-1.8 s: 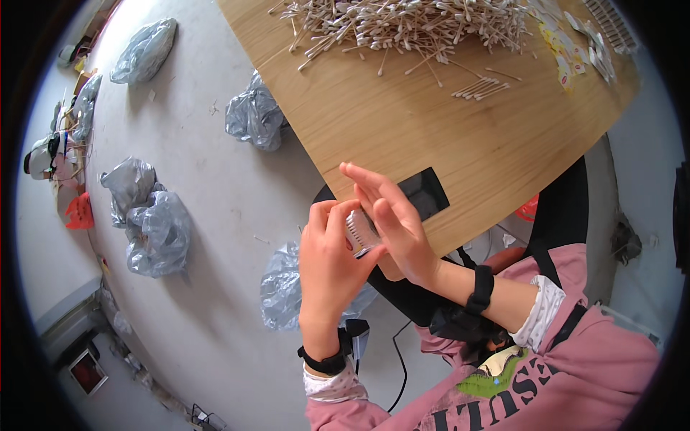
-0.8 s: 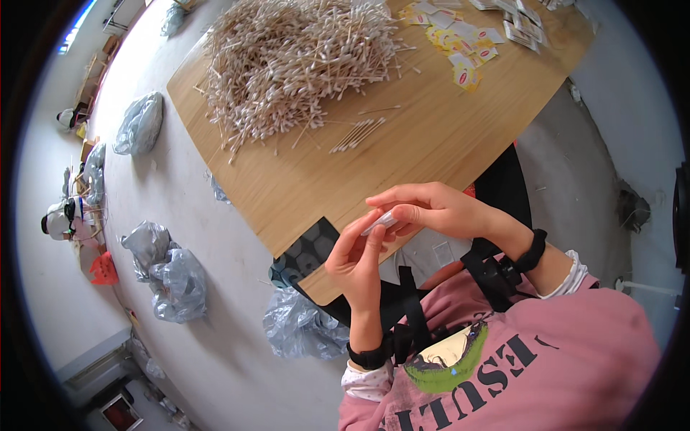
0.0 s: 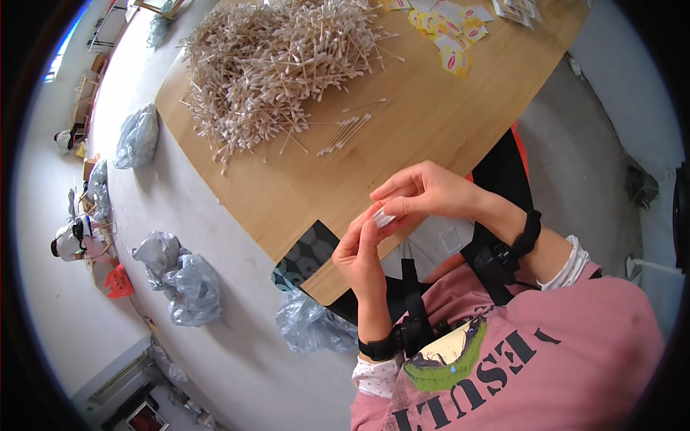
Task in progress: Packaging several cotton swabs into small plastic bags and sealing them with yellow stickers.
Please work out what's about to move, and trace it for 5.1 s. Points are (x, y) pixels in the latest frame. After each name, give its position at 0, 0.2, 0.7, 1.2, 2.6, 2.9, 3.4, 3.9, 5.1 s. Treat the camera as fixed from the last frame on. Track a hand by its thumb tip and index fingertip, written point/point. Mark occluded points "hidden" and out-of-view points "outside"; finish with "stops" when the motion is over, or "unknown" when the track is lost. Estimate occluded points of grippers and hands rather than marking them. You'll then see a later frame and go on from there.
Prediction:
clear bag of cotton swabs with yellow label: (384, 220) (384, 217) (394, 212) (379, 217) (386, 212) (389, 213) (383, 209) (387, 211) (412, 281)
left hand: (369, 220)/(374, 208) (366, 220)/(369, 206) (376, 222)/(371, 207) (378, 219)/(371, 207) (384, 216)/(371, 211) (371, 221)/(364, 208) (372, 215)/(370, 204) (377, 217)/(374, 209) (396, 288)/(383, 279)
right hand: (387, 210)/(373, 200) (386, 207)/(372, 199) (386, 182)/(376, 204) (388, 216)/(374, 205) (391, 209)/(394, 205) (396, 201)/(393, 201) (393, 199)/(387, 197) (394, 208)/(392, 200) (427, 273)/(431, 269)

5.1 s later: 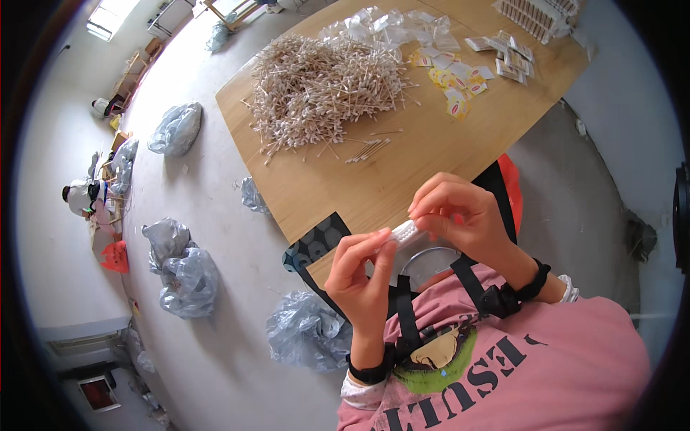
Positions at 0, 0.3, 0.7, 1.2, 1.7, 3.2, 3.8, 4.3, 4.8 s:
clear bag of cotton swabs with yellow label: (405, 233) (404, 254) (403, 278) (412, 251) (428, 268) (424, 275) (442, 281) (416, 273) (400, 269)
left hand: (393, 246)/(384, 232) (405, 259)/(397, 252) (393, 277)/(389, 278) (414, 298)/(358, 242) (433, 298)/(401, 252) (423, 290)/(388, 282) (448, 304)/(420, 282) (424, 290)/(414, 271) (366, 285)/(350, 252)
right hand: (417, 222)/(419, 218) (411, 252)/(420, 248) (417, 268)/(427, 261) (450, 202)/(442, 212) (442, 222)/(442, 228) (470, 225)/(448, 237) (472, 254)/(475, 249) (457, 248)/(452, 225) (418, 286)/(407, 254)

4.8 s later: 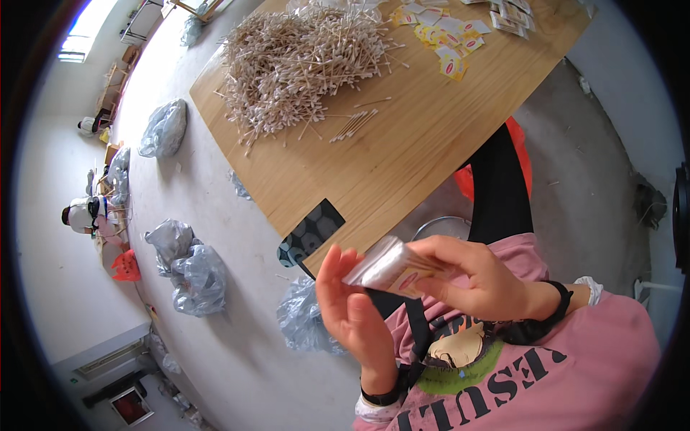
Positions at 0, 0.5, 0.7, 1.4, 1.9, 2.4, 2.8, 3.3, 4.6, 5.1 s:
clear bag of cotton swabs with yellow label: (397, 270) (397, 283) (398, 290) (398, 302) (408, 288) (400, 295) (398, 300) (398, 289) (378, 204) (411, 170)
left hand: (357, 295)/(339, 252) (344, 284)/(367, 259) (349, 296)/(367, 279) (366, 307)/(386, 291) (377, 289)/(396, 269) (372, 292)/(383, 271) (348, 281)/(359, 262) (359, 277)/(376, 257) (373, 221)/(368, 212) (385, 194)/(387, 186)
right hand: (418, 289)/(404, 251) (416, 293)/(420, 261) (422, 295)/(423, 266) (430, 301)/(425, 279) (424, 277)/(418, 264) (426, 288)/(402, 267) (437, 276)/(391, 275) (429, 254)/(410, 265) (387, 207)/(386, 204) (417, 162)/(416, 161)

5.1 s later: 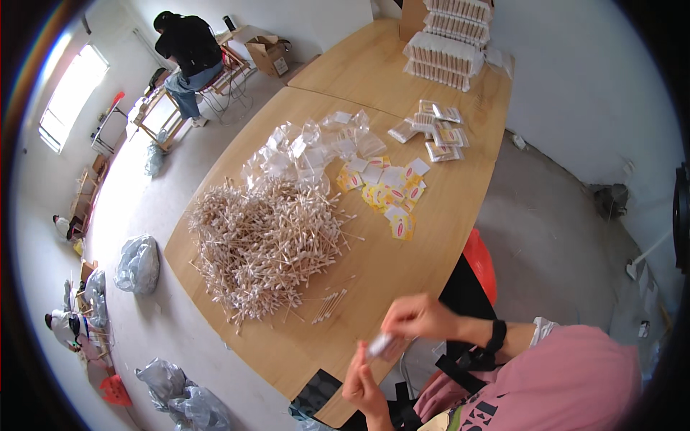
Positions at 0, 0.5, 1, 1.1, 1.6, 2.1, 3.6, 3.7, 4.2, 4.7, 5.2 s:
clear bag of cotton swabs with yellow label: (385, 345) (439, 119) (433, 114) (433, 114) (433, 114) (433, 114) (433, 114) hidden hidden hidden hidden
empty clear plastic bag: hidden (365, 128) (365, 128) (341, 123) (386, 131) (370, 324) (384, 399) (376, 393) (388, 406) outside (301, 418)
left hand: (368, 359)/(368, 349) (357, 366)/(366, 365) (364, 364)/(370, 366) (366, 364)/(371, 366) (359, 357)/(364, 355) (377, 351)/(360, 339) (380, 409)/(387, 403) (379, 400)/(385, 398) (390, 403)/(392, 402) (395, 424)/(344, 423) (310, 416)/(297, 413)
right hand: (388, 330)/(387, 328) (436, 122)/(441, 114) (339, 132)/(333, 128) (355, 126)/(354, 120) (393, 146)/(390, 121) (382, 319)/(369, 313) (387, 391)/(377, 378) (396, 393)/(381, 378) (393, 392)/(389, 390) (381, 418)/(375, 412) (376, 410)/(371, 404)

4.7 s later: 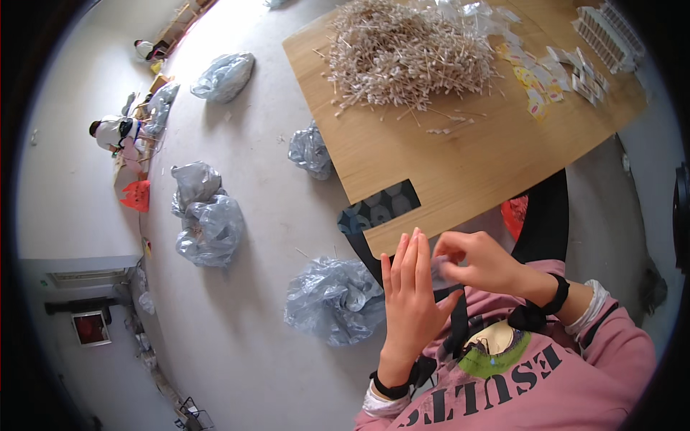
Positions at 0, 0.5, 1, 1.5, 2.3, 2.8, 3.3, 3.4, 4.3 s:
empty clear plastic bag: (440, 272) (335, 245) (354, 224) (351, 223) (357, 224) stops
small bunch of cotton swabs: (451, 125) (451, 125) (451, 125) (451, 125) (450, 145) (456, 146) (452, 149) (449, 152) (451, 158)
left hand: (450, 282)/(423, 234) (344, 249)/(333, 239) (358, 235)/(343, 196) (358, 239)/(345, 191) (416, 134)/(411, 108) (430, 132)/(421, 114) (442, 187)/(439, 169) (443, 183)/(433, 162) (441, 169)/(440, 164)
right hand: (446, 264)/(442, 253) (446, 250)/(444, 241) (462, 243)/(458, 232) (484, 220)/(482, 210) (461, 166)/(448, 157) (472, 167)/(457, 154) (473, 181)/(462, 169) (465, 168)/(450, 153) (463, 177)/(452, 168)

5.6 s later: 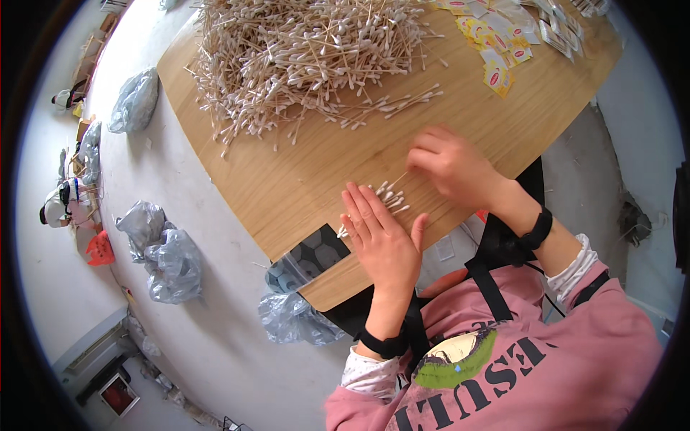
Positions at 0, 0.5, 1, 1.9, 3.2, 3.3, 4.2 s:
small bunch of cotton swabs: (375, 208) (385, 214) (363, 185) (377, 196) (383, 198) stops
single cotton swab: hidden hidden hidden hidden (388, 183) (390, 177) (363, 157)
left hand: (424, 214)/(362, 188) (432, 228)/(362, 207) (414, 186)/(346, 159) (429, 200)/(357, 172) (431, 214)/(358, 184) (429, 214)/(357, 185) (404, 211)/(356, 184)
right hand: (424, 168)/(417, 163) (391, 186)/(386, 183) (429, 171)/(422, 166) (427, 172)/(423, 167) (407, 174)/(409, 169) (414, 170)/(414, 166) (396, 150)/(393, 145)

